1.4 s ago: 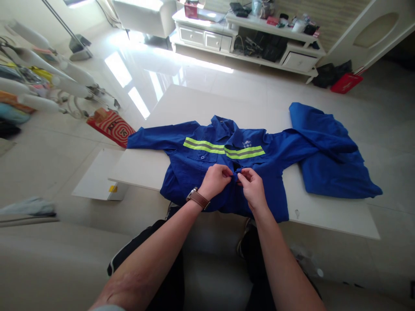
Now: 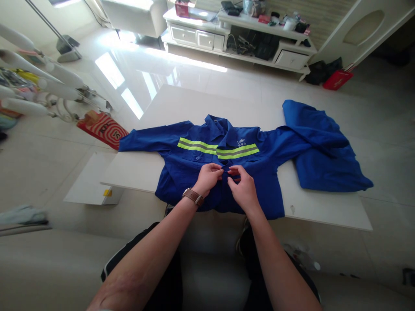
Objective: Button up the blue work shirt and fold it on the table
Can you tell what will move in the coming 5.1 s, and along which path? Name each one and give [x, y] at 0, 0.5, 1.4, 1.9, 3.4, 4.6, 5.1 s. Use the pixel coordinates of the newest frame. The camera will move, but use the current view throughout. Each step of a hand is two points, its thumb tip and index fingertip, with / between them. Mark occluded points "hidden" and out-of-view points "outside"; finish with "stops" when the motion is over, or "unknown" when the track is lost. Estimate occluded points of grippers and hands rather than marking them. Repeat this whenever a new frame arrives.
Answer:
blue work shirt with reflective stripes: [222, 178] [222, 178] [223, 178] [221, 181] [228, 184] [232, 187] [231, 187]
left hand: [225, 171]/[223, 169] [227, 169]/[222, 168] [225, 175]/[224, 166] [217, 189]/[220, 185] [222, 168]/[223, 162] [230, 174]/[230, 174] [231, 173]/[233, 171]
right hand: [229, 177]/[228, 170] [229, 177]/[228, 170] [227, 179]/[224, 168] [227, 183]/[224, 177] [242, 180]/[237, 181] [241, 175]/[240, 177] [238, 174]/[237, 173]

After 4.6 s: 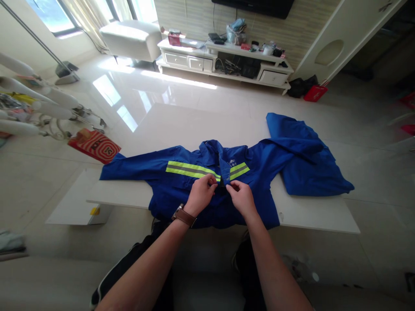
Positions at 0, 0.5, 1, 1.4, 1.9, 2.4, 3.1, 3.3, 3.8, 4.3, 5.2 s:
right hand: [227, 185]/[227, 187] [224, 184]/[223, 183] [224, 186]/[223, 184] [224, 186]/[220, 184] [220, 187]/[216, 187] [218, 191]/[215, 180] [219, 190]/[217, 180] [220, 190]/[218, 180] [219, 190]/[216, 183] [218, 188]/[220, 185] [232, 185]/[227, 183]

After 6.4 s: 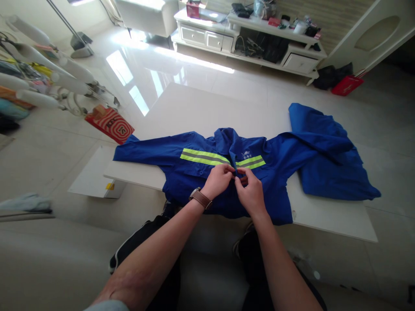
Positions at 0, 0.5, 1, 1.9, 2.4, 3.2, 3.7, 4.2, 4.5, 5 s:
blue work shirt with reflective stripes: [231, 189] [230, 187] [229, 187] [222, 185] [213, 163] [212, 154] stops
left hand: [230, 175]/[236, 173] [232, 171]/[232, 170] [232, 172]/[229, 167] [212, 154]/[215, 145] [199, 122]/[197, 114] [163, 156]/[167, 146] unknown
right hand: [237, 178]/[235, 170] [234, 181]/[236, 169] [235, 181]/[235, 170] [247, 167]/[242, 158] [237, 132]/[239, 125] [264, 184]/[257, 174] [281, 203]/[277, 188] [280, 207]/[276, 191] [281, 205]/[276, 190] [279, 196]/[274, 188]

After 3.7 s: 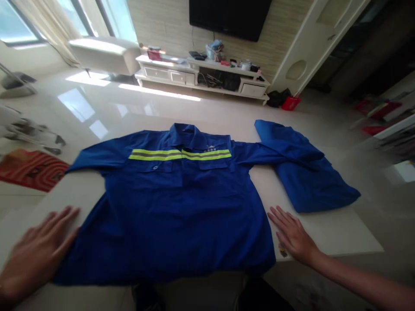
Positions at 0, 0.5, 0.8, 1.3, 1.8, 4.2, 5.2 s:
right hand: [278, 229]/[269, 211] [279, 234]/[268, 214] [279, 231]/[268, 213] [274, 222]/[265, 211] [275, 222]/[268, 207] unknown

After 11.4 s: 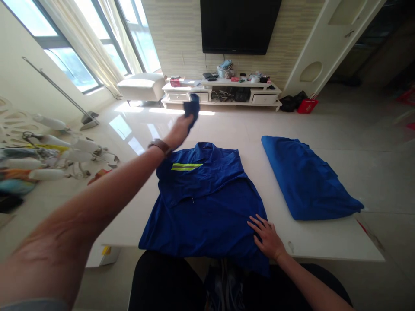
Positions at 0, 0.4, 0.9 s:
left hand: [191, 116]/[197, 120] [190, 180]/[193, 169] [159, 207]/[153, 204]

